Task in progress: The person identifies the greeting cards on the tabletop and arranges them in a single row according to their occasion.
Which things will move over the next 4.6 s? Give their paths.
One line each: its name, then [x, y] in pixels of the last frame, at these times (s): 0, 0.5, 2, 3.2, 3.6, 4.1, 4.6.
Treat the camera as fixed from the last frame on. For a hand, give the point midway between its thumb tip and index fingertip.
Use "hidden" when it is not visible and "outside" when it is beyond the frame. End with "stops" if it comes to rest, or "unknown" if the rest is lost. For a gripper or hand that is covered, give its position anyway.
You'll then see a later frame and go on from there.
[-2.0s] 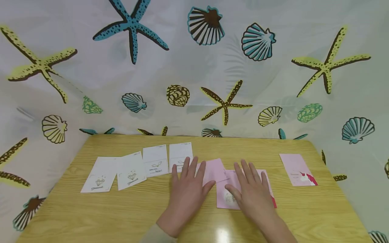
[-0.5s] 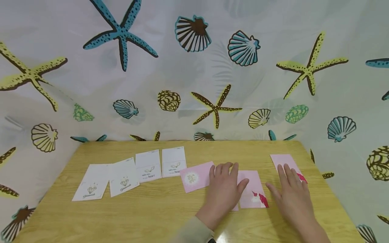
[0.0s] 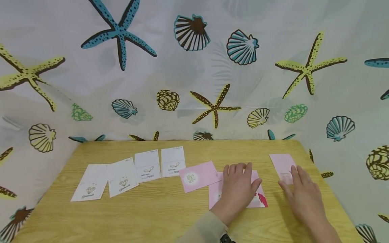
left hand: [240, 166] [248, 167] [260, 173] [262, 177] [261, 173] [258, 169] [257, 170]
right hand: [267, 169] [275, 168] [279, 169] [279, 171] [281, 170] [276, 167] [275, 164]

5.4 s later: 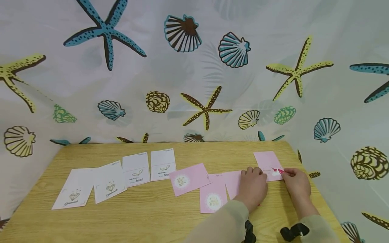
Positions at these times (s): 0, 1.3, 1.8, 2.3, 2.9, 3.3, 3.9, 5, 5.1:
left hand: [249, 175] [250, 174] [241, 169] [223, 173] [215, 183] [218, 187] [217, 191] stops
right hand: [264, 167] [264, 167] [265, 170] [257, 173] [244, 177] [240, 179] [239, 183] stops

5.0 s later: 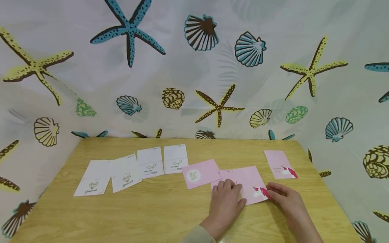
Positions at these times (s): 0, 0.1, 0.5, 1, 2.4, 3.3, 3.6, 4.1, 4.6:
pink unicorn greeting card: [251, 185] [251, 185] [251, 185] [251, 185] [259, 167] stops
left hand: [228, 187] [228, 186] [228, 187] [228, 186] [234, 175] [236, 170] stops
right hand: [250, 179] [250, 180] [251, 181] [249, 183] [254, 171] stops

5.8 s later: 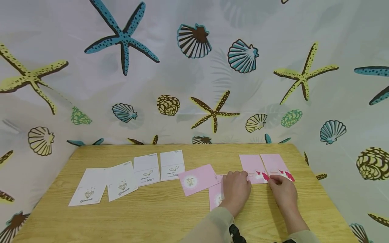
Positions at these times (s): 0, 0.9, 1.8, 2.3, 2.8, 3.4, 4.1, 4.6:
left hand: [232, 172] [211, 167] [193, 179] [197, 184] [198, 188] [197, 188] [197, 189] [195, 191]
right hand: [252, 173] [247, 172] [226, 178] [224, 179] [222, 181] [222, 182] stops

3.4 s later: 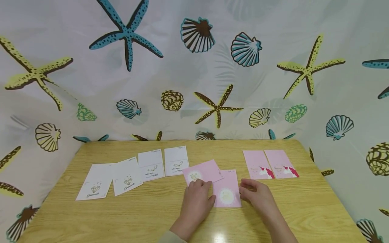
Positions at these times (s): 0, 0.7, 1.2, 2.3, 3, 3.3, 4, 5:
pink greeting card with white circle: [227, 188] [224, 190] [227, 189] [234, 188] [233, 183] [234, 180] [234, 176] [235, 166]
pink greeting card with white circle: [202, 175] [203, 175] [201, 176] [189, 181] [186, 183] stops
left hand: [201, 183] [201, 184] [199, 186] [185, 191] [199, 180] [207, 179] [208, 177] [211, 166]
right hand: [225, 177] [222, 178] [224, 179] [231, 178] [230, 174] [231, 172] [231, 170] [232, 165]

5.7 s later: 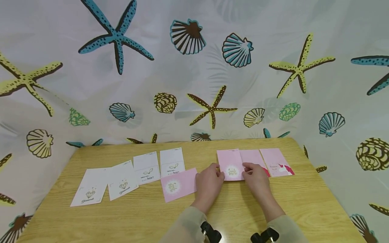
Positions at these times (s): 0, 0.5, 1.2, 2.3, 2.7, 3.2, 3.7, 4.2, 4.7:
left hand: [209, 165] [209, 165] [209, 165] [209, 165] [209, 165] [206, 166] [190, 167] [164, 175] [158, 181]
right hand: [228, 164] [228, 166] [228, 167] [226, 168] [226, 169] [227, 167] [221, 166] [205, 167] [191, 167]

